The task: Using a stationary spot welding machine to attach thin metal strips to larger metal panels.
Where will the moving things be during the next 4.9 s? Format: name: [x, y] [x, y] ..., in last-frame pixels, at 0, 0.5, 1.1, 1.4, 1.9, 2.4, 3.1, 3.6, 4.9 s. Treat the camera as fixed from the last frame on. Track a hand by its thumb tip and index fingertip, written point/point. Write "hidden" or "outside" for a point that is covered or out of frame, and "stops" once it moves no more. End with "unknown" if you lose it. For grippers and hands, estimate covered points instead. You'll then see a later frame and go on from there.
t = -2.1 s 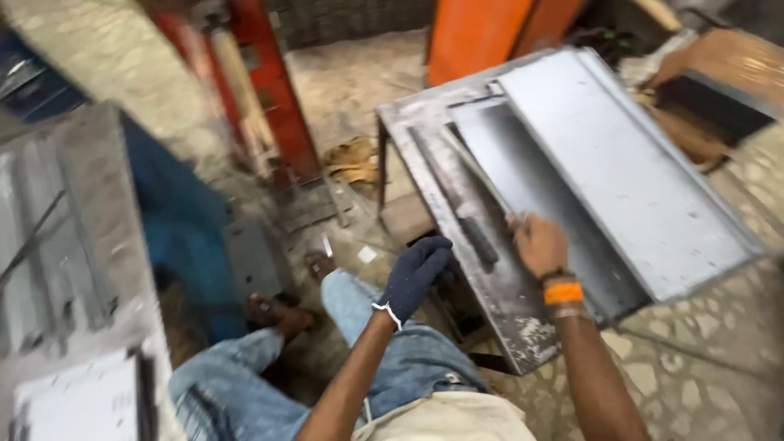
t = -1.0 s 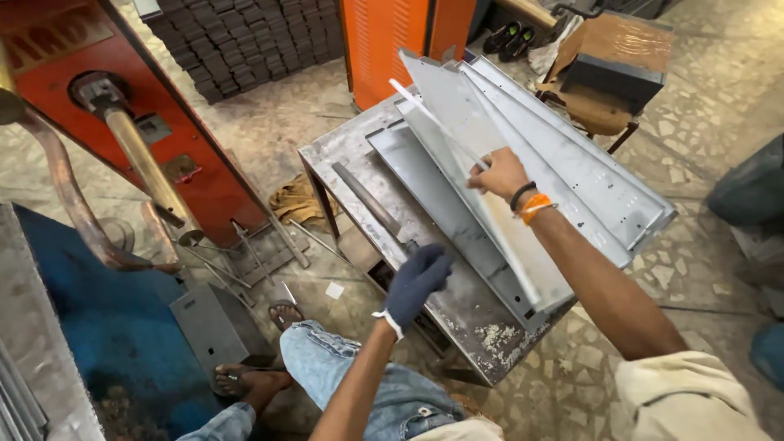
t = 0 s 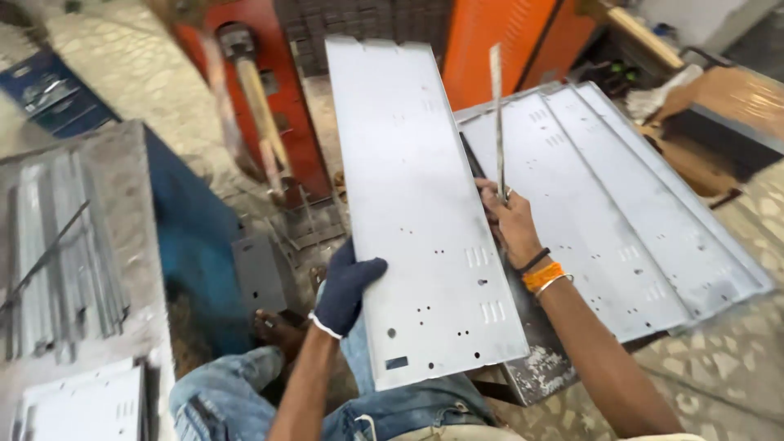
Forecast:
long perforated metal panel: [414, 208] [300, 227] [250, 237] [262, 232] [295, 225] [289, 223] [291, 222] [294, 222] [274, 225]
long thin metal spacer bar: [500, 153] [382, 143] [343, 159] [266, 158] [315, 143] [312, 143] [316, 140] [311, 139] [283, 147]
thin metal channel strip: hidden hidden hidden hidden hidden hidden [153, 291] [147, 314] [264, 159]
left hand: [381, 266]/[383, 232] [273, 306]/[269, 268] [154, 271]/[114, 203] [139, 231]/[123, 197] outside [152, 316]/[138, 298] [174, 328]/[165, 332] [163, 351]/[158, 352] [118, 206]/[82, 202]
right hand: [481, 194]/[472, 187] [379, 192]/[376, 183] [350, 162]/[338, 157] [276, 153]/[281, 134] [325, 144]/[330, 139] [333, 149]/[340, 144] [331, 149]/[336, 142] [325, 145]/[330, 138] [293, 143]/[290, 135]

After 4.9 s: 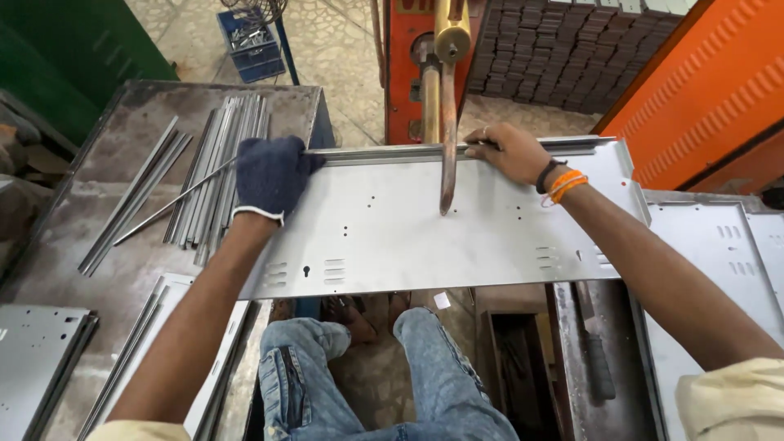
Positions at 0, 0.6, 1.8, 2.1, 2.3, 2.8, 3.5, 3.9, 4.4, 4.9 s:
long perforated metal panel: [443, 223] [436, 220] [447, 221] [447, 221] [447, 221] [444, 230] [468, 274] [539, 269] [557, 276] [611, 276]
long thin metal spacer bar: [459, 152] [445, 151] [445, 151] [445, 150] [449, 151] [449, 158] [479, 201] [532, 198] [555, 202] [595, 198]
thin metal channel strip: [447, 158] [437, 155] [436, 157] [437, 155] [442, 149] [443, 156] [473, 196] [526, 193] [549, 198] [589, 194]
left hand: [321, 155]/[298, 142] [298, 162]/[291, 155] [288, 171]/[286, 164] [288, 162]/[293, 142] [302, 164]/[305, 152] [298, 174]/[302, 162] [313, 206]/[324, 185] [378, 199]/[374, 197] [401, 207]/[403, 197] [427, 160]/[432, 145]
right hand: [472, 152]/[469, 143] [475, 152]/[472, 144] [474, 151]/[485, 155] [475, 150]/[483, 153] [470, 150]/[484, 156] [476, 159]/[483, 166] [497, 197]/[517, 206] [532, 201]/[563, 208] [555, 209]/[581, 207] [596, 203]/[638, 206]

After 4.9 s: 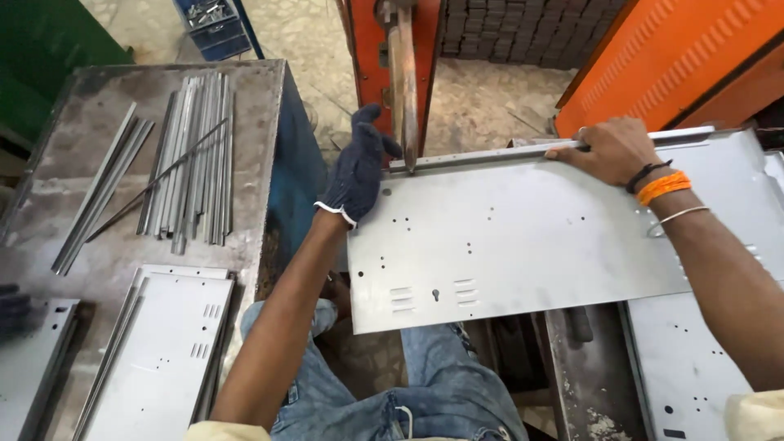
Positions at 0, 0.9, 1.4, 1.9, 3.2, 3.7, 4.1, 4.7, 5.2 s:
long perforated metal panel: [564, 230] [513, 240] [353, 270] [314, 256] [226, 294] [237, 296] [309, 342] [309, 358] [269, 380]
long thin metal spacer bar: [545, 152] [510, 157] [382, 172] [338, 168] [256, 196] [270, 199] [299, 258] [359, 267] [478, 252]
thin metal channel strip: [539, 148] [497, 160] [352, 182] [312, 174] [222, 214] [229, 214] [283, 287] [298, 302] [258, 322]
left hand: [365, 125]/[374, 110] [369, 164]/[363, 139] [233, 189]/[223, 176] [372, 168]/[362, 159] [306, 196]/[279, 200] [316, 203]/[291, 207] [361, 252]/[334, 255] [357, 292]/[346, 266] [349, 295]/[337, 274]
right hand: [551, 158]/[593, 158] [506, 166]/[543, 169] [474, 165]/[492, 167] [441, 161]/[461, 167] [442, 172]/[437, 168] [449, 170]/[427, 152] [422, 256]/[417, 224] [414, 266]/[416, 246] [504, 258]/[512, 242]

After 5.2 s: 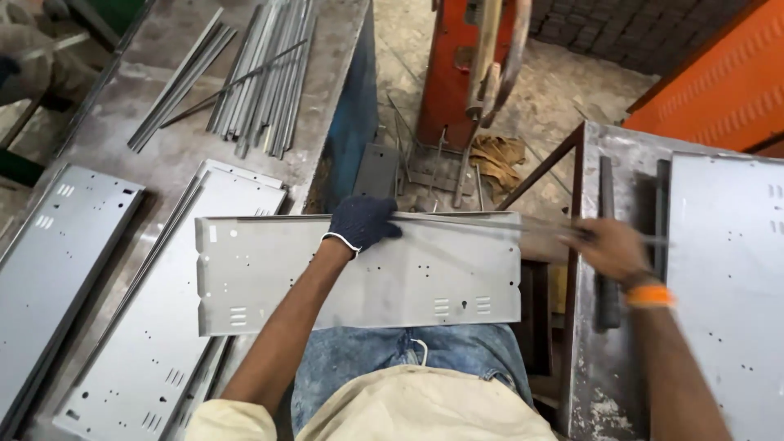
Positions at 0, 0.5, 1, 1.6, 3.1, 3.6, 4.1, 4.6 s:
long perforated metal panel: [358, 273] [209, 287] [169, 244] stops
long perforated metal panel: [733, 294] [733, 294] [733, 294] [733, 294] [534, 171] [498, 163] [507, 144] [495, 141]
long thin metal spacer bar: [533, 229] [468, 226] [402, 233] [692, 309] [629, 108] [683, 129] [545, 103] [534, 63]
thin metal channel strip: [361, 216] [168, 222] [141, 216] stops
left hand: [398, 237]/[391, 214] [187, 205]/[191, 197] [315, 206]/[323, 191] [606, 299]/[607, 293] [473, 159]/[473, 149] [437, 128]/[431, 123] [397, 119]/[399, 35] [374, 49]/[385, 33]
right hand: [561, 240]/[571, 228] [510, 263]/[509, 266] [440, 256]/[443, 258] [691, 323]/[695, 321] [598, 164]/[593, 184] [702, 160]/[693, 170] [553, 107]/[571, 101] [580, 72]/[581, 72]

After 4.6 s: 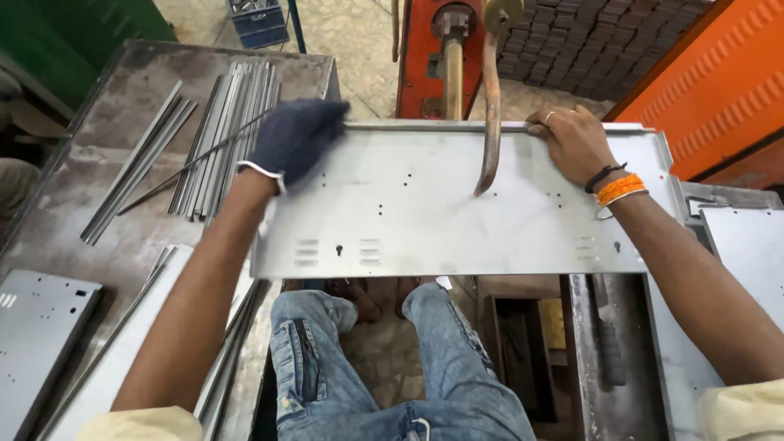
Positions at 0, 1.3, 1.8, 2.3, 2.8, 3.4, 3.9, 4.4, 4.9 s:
long perforated metal panel: [466, 202] [471, 215] [474, 218] [471, 209] [476, 211] [474, 210] [446, 206] [443, 208] [451, 206]
long thin metal spacer bar: [490, 126] [521, 150] [523, 150] [513, 143] [516, 142] [513, 140] [478, 125] [466, 130] [482, 131]
thin metal channel strip: hidden hidden hidden hidden hidden [256, 169] [190, 175] [443, 155] [474, 136]
left hand: [340, 130]/[348, 114] [251, 206]/[245, 208] [258, 211]/[253, 214] [261, 228]/[241, 226] [251, 218]/[246, 214] [257, 220]/[252, 223] [112, 244]/[120, 238] [314, 156]/[308, 156] [335, 131]/[323, 129]
right hand: [533, 127]/[534, 126] [540, 167]/[551, 162] [543, 168]/[554, 162] [533, 160]/[546, 153] [535, 159]/[545, 153] [536, 156]/[544, 148] [503, 131]/[506, 120] [499, 131]/[497, 123] [505, 134]/[504, 127]

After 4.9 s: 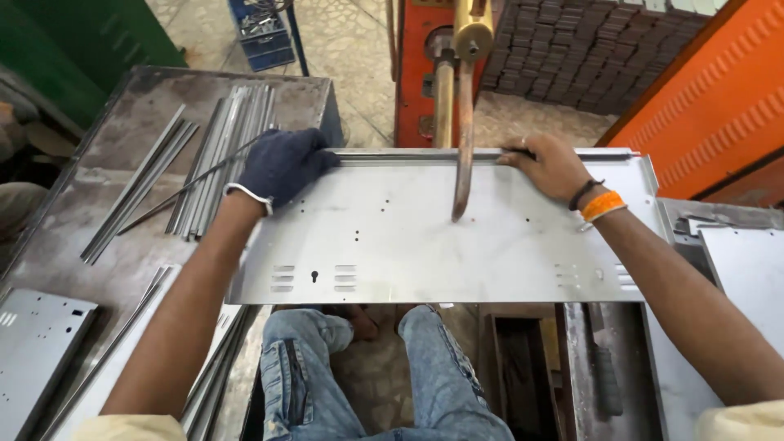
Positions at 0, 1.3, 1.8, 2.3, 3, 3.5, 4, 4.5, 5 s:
long perforated metal panel: [451, 228] [457, 227] [457, 224] [464, 231] [476, 276] [505, 278] [553, 297] [605, 288] [618, 293]
long thin metal spacer bar: [480, 153] [458, 154] [466, 150] [464, 156] [483, 196] [509, 199] [549, 215] [594, 205] [620, 213]
thin metal channel strip: [472, 159] [449, 158] [457, 149] [457, 153] [481, 192] [507, 194] [544, 211] [588, 200] [614, 208]
left hand: [332, 155]/[320, 152] [303, 158]/[310, 139] [317, 154]/[320, 143] [315, 159]/[312, 153] [319, 201]/[324, 191] [353, 202]/[355, 195] [396, 213]/[391, 211] [438, 163]/[445, 146] [448, 173]/[459, 156]
right hand: [504, 157]/[503, 149] [490, 159]/[493, 149] [490, 154]/[494, 151] [491, 159]/[503, 157] [505, 201]/[520, 204] [513, 207]/[553, 213] [554, 226]/[595, 231] [602, 212]/[650, 219] [624, 223]/[668, 224]

